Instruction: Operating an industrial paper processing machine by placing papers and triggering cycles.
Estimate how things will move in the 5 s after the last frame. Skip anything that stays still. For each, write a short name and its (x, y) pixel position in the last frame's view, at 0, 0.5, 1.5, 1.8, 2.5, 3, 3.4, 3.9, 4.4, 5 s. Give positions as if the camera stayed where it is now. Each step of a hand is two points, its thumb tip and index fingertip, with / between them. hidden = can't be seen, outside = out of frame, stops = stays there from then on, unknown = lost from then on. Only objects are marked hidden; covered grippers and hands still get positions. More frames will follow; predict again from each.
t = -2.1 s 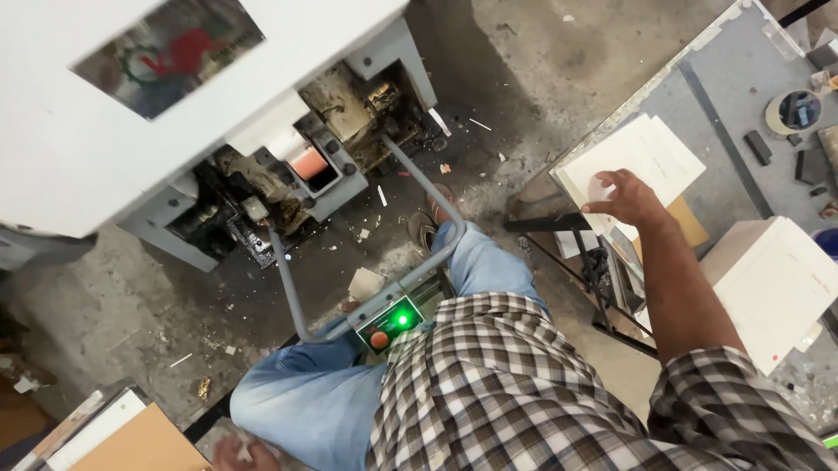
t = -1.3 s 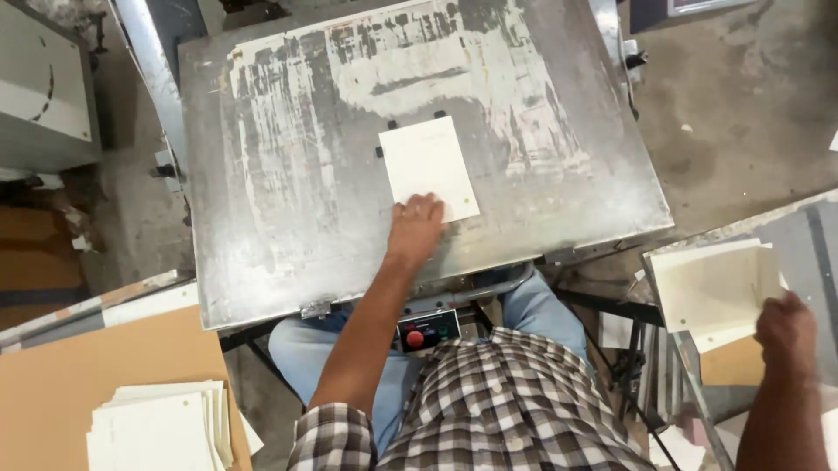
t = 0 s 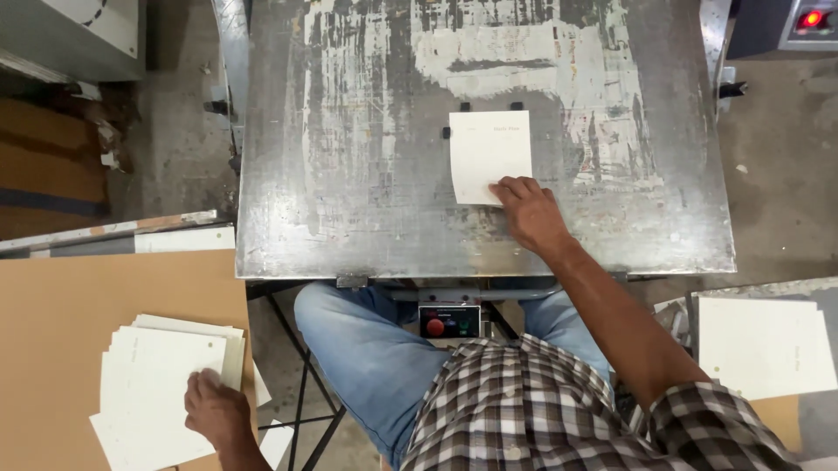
white printed card: (168, 382) (186, 363) (186, 363) (186, 363) (186, 363) (186, 363) (186, 363) (186, 363) hidden hidden
white printed card: (491, 157) (492, 162) hidden hidden hidden (514, 98) (495, 153) (363, 162) (155, 375) (165, 377)
white printed card: (762, 347) (762, 347) (762, 347) (762, 347) (777, 315) (790, 325) (764, 322) (593, 178) (506, 159) (503, 165)
left hand: (219, 386)/(207, 373) (283, 385)/(269, 367) unknown
right hand: (513, 208)/(497, 188) (500, 223)/(493, 188) (590, 228)/(603, 210) (669, 305)/(714, 290) (691, 325)/(722, 303) (725, 332)/(730, 316) (811, 339)/(806, 328) (598, 234)/(584, 205) (523, 214)/(506, 189) (491, 215)/(498, 175)

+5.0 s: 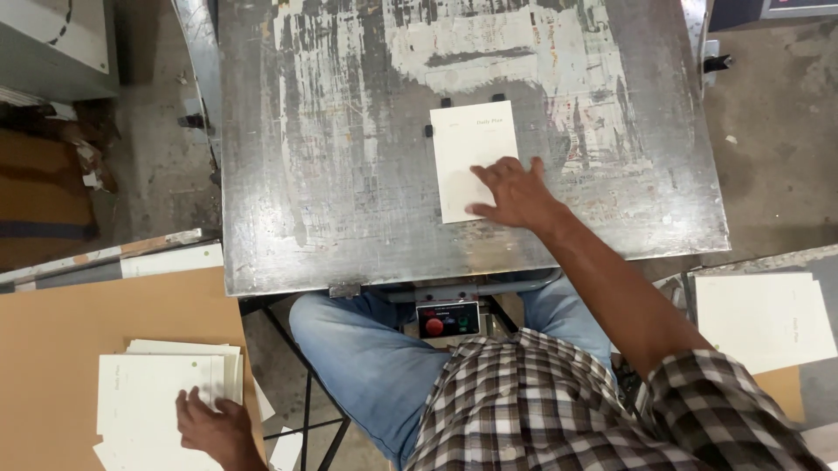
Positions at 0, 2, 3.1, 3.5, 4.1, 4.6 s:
white printed card: (475, 160) hidden (466, 152) (286, 192) (141, 397) (158, 390)
white printed card: (762, 322) (739, 295) (776, 198) (504, 174) (460, 150) (466, 155)
left hand: (220, 404)/(197, 393) (270, 347)/(263, 334) (457, 198)/(467, 183) (269, 249)/(280, 216) (200, 403)/(192, 393) (266, 393)/(249, 374)
right hand: (473, 210)/(477, 169) (678, 313)/(702, 293) (763, 248)/(765, 234) (536, 228)/(516, 198) (497, 200)/(478, 179) (476, 216)/(475, 179)

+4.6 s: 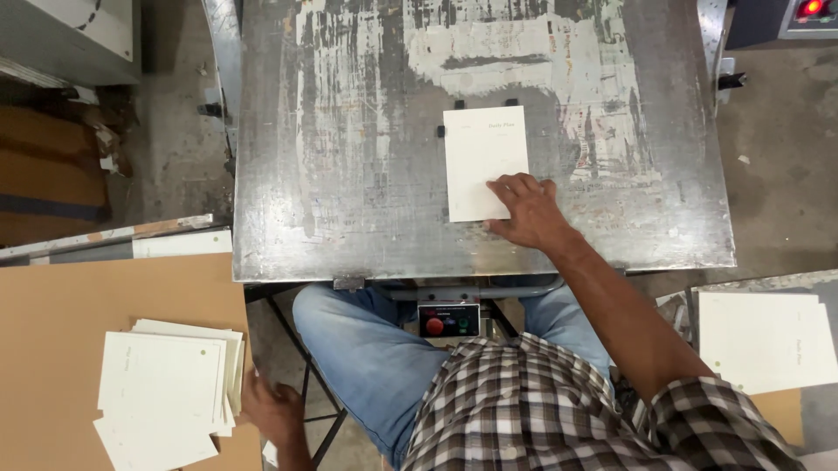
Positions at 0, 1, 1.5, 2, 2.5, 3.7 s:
white printed card: (487, 162) hidden hidden hidden (500, 88) (126, 339)
white printed card: (763, 340) (763, 340) (778, 315) (768, 322) (731, 318) (494, 159)
right hand: (493, 223)/(494, 186) (633, 260)/(655, 243) (694, 330)/(731, 314) (694, 336)/(718, 316) (754, 334)/(752, 327) (520, 212)/(504, 190)

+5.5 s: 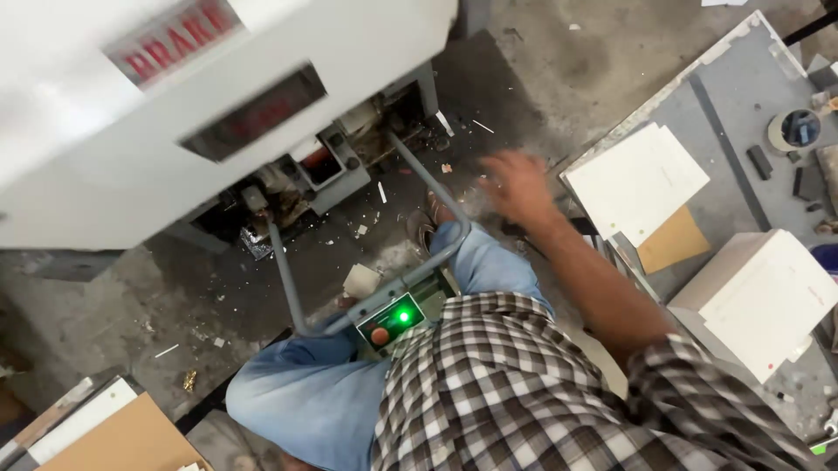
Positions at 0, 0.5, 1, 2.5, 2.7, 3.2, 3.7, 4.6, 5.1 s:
white printed card: hidden hidden hidden (81, 392) outside outside outside stops
white printed card: (635, 183) (647, 180) (648, 185) (338, 192) (311, 189) (292, 190) (296, 195) hidden hidden
white printed card: hidden hidden hidden (658, 203) (658, 203) (658, 203) (658, 203) (658, 203) (657, 182)
right hand: (484, 185)/(488, 161) (593, 221)/(618, 193) (602, 224)/(616, 198) (413, 216)/(384, 198) (392, 210)/(365, 197) (375, 206)/(352, 196) (350, 225)/(342, 186) (545, 202)/(555, 175) (606, 222)/(627, 192)

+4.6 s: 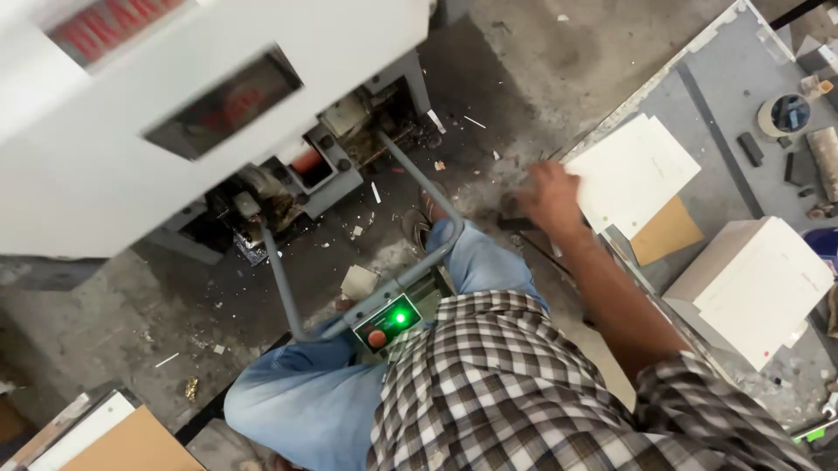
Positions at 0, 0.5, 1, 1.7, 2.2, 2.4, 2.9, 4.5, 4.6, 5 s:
white printed card: hidden hidden hidden (282, 190) (269, 219) (150, 292) outside hidden hidden hidden
white printed card: (631, 174) (631, 165) (627, 170) (625, 177) (508, 36) (342, 167) (294, 190) hidden hidden hidden
right hand: (521, 194)/(528, 166) (585, 209)/(604, 177) (586, 214)/(599, 180) (672, 184)/(667, 184) (551, 128)/(547, 101) (410, 200)/(389, 178) (362, 212)/(337, 203) (459, 184)/(464, 160) (480, 189)/(489, 163) (585, 215)/(607, 188)

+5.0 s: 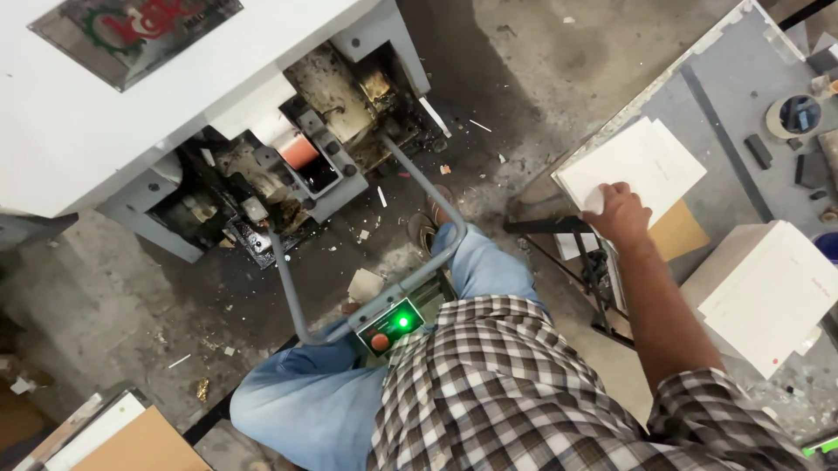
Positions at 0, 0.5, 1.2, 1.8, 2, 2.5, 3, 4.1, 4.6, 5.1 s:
white printed card: hidden hidden (291, 177) (240, 272) (4, 467) outside outside hidden hidden hidden
white printed card: (630, 174) (628, 180) (624, 187) (346, 163) (305, 207) (272, 205) (279, 210) hidden hidden hidden
white printed card: hidden hidden hidden (636, 198) (636, 198) (636, 198) (636, 198) (636, 198) (640, 174) (638, 179)
right hand: (586, 218)/(608, 191) (587, 221)/(601, 190) (668, 188)/(659, 181) (427, 196)/(405, 181) (393, 222)/(363, 210) (366, 211)/(339, 204) (356, 241)/(336, 204) (481, 195)/(486, 171) (588, 217)/(607, 188) (593, 219)/(606, 193)

